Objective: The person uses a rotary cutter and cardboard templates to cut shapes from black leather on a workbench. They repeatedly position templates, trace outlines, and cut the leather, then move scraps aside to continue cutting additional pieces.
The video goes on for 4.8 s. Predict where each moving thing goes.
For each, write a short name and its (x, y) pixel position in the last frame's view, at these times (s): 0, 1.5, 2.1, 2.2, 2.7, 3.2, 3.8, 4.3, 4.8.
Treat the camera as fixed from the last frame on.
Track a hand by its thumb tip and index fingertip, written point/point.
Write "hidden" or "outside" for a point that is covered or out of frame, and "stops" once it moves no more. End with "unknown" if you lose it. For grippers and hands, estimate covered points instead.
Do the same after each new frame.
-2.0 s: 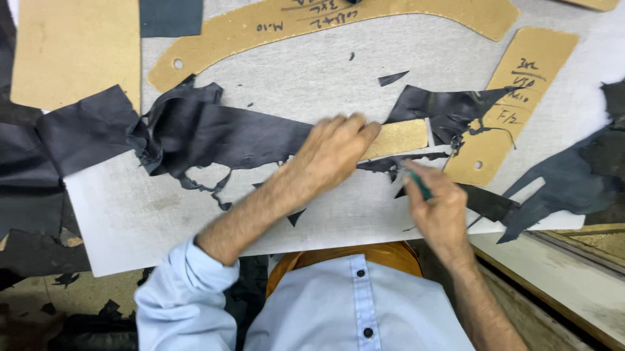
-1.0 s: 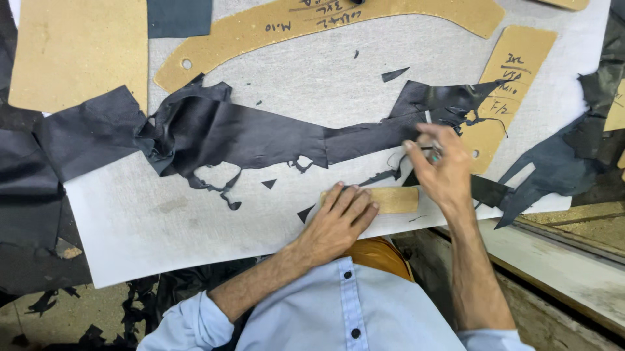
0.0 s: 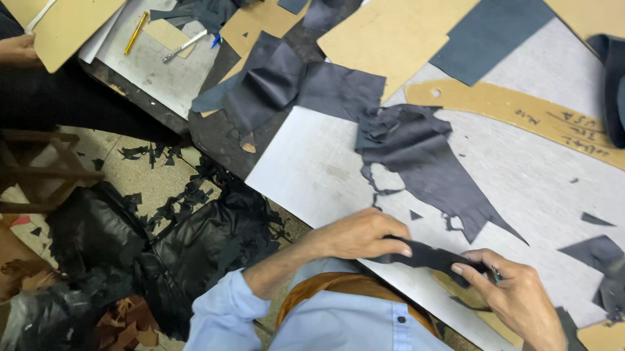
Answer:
small rectangular cardboard template: (474, 302) (474, 302) (474, 302) (474, 302) (474, 302) (582, 323) (595, 308) hidden hidden
long ragged black leather piece: (430, 166) (402, 161) (464, 208) (453, 207) (460, 212) (460, 208) (456, 198) stops
rectangular leather strip: (430, 257) (253, 83) stops
tapered blue-grey leather piece: (213, 97) (213, 97) (213, 97) (213, 97) (213, 97) (213, 97) (213, 97) (213, 97) (239, 93)
left hand: (407, 254)/(405, 248) (354, 128)/(340, 126) (356, 169)/(376, 167) (351, 164)/(369, 163) (412, 181)/(418, 155) (398, 175)/(408, 141) (488, 265)/(501, 201) (334, 152)/(334, 131) (247, 104)/(233, 99)
right hand: (456, 268)/(460, 255) (451, 206)/(465, 203) (559, 266)/(591, 259) (515, 265)/(542, 253) (540, 315)/(575, 319) (527, 339)/outside (542, 285)/(572, 301) unknown

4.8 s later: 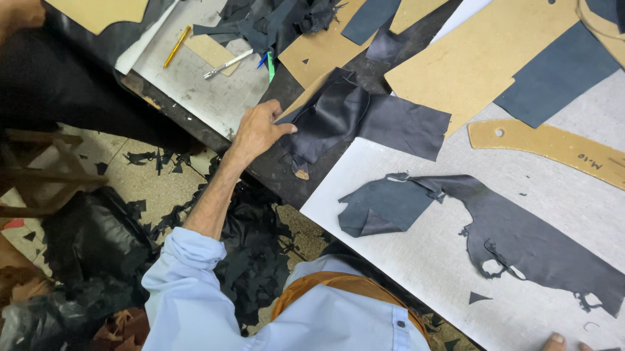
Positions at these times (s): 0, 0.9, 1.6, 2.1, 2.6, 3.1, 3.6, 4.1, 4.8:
green-handled cutter: hidden hidden (474, 287) (484, 333) (603, 313) outside outside (619, 326) (593, 328)
tapered cardboard template: (305, 96) (332, 87) (450, 243) (455, 322) (528, 250) (517, 253) (520, 253) (534, 255) (543, 267)
tapered blue-grey leather piece: (288, 117) (327, 128) (382, 255) (393, 175) stops
left hand: (294, 128)/(279, 122) (310, 124)/(307, 109) (362, 239)/(395, 220) (452, 287)/(457, 268) (481, 231)/(493, 196) (461, 247)/(490, 216) (463, 247)/(488, 216) (476, 246)/(500, 216) (521, 240)/(553, 247)

